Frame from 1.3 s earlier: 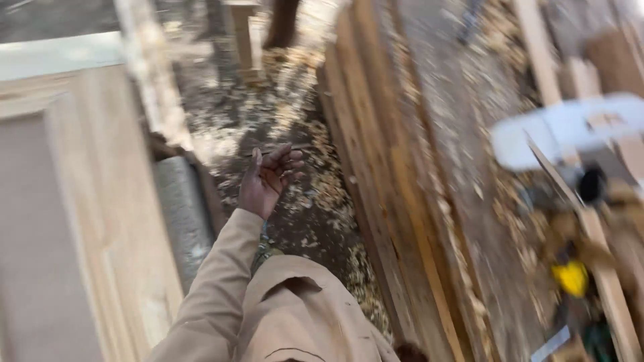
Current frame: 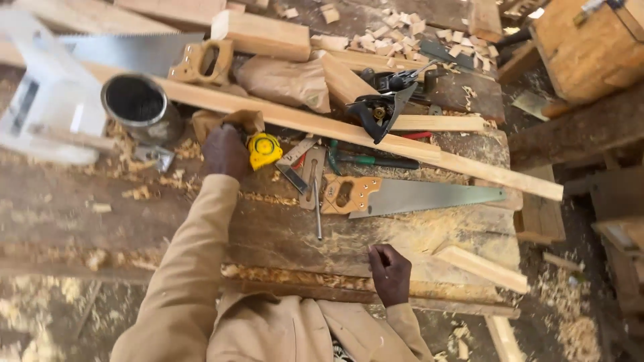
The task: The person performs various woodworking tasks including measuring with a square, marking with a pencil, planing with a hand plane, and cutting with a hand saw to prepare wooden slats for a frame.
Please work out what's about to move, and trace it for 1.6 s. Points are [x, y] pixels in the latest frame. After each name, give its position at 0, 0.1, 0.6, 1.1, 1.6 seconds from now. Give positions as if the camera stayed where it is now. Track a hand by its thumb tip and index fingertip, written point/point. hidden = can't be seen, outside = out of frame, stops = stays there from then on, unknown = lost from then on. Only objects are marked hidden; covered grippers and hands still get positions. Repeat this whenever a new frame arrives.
small bunch of metal nails: [221, 159] [241, 142] [222, 246] [261, 345] [238, 299]
left hand: [242, 144]/[237, 142] [232, 138]/[232, 142] [209, 231]/[220, 227] [236, 337]/[254, 338] [219, 301]/[238, 289]
right hand: [373, 252]/[371, 258] [389, 246]/[387, 252] [381, 184]/[378, 185] [230, 164]/[238, 155] [246, 277]/[244, 273]

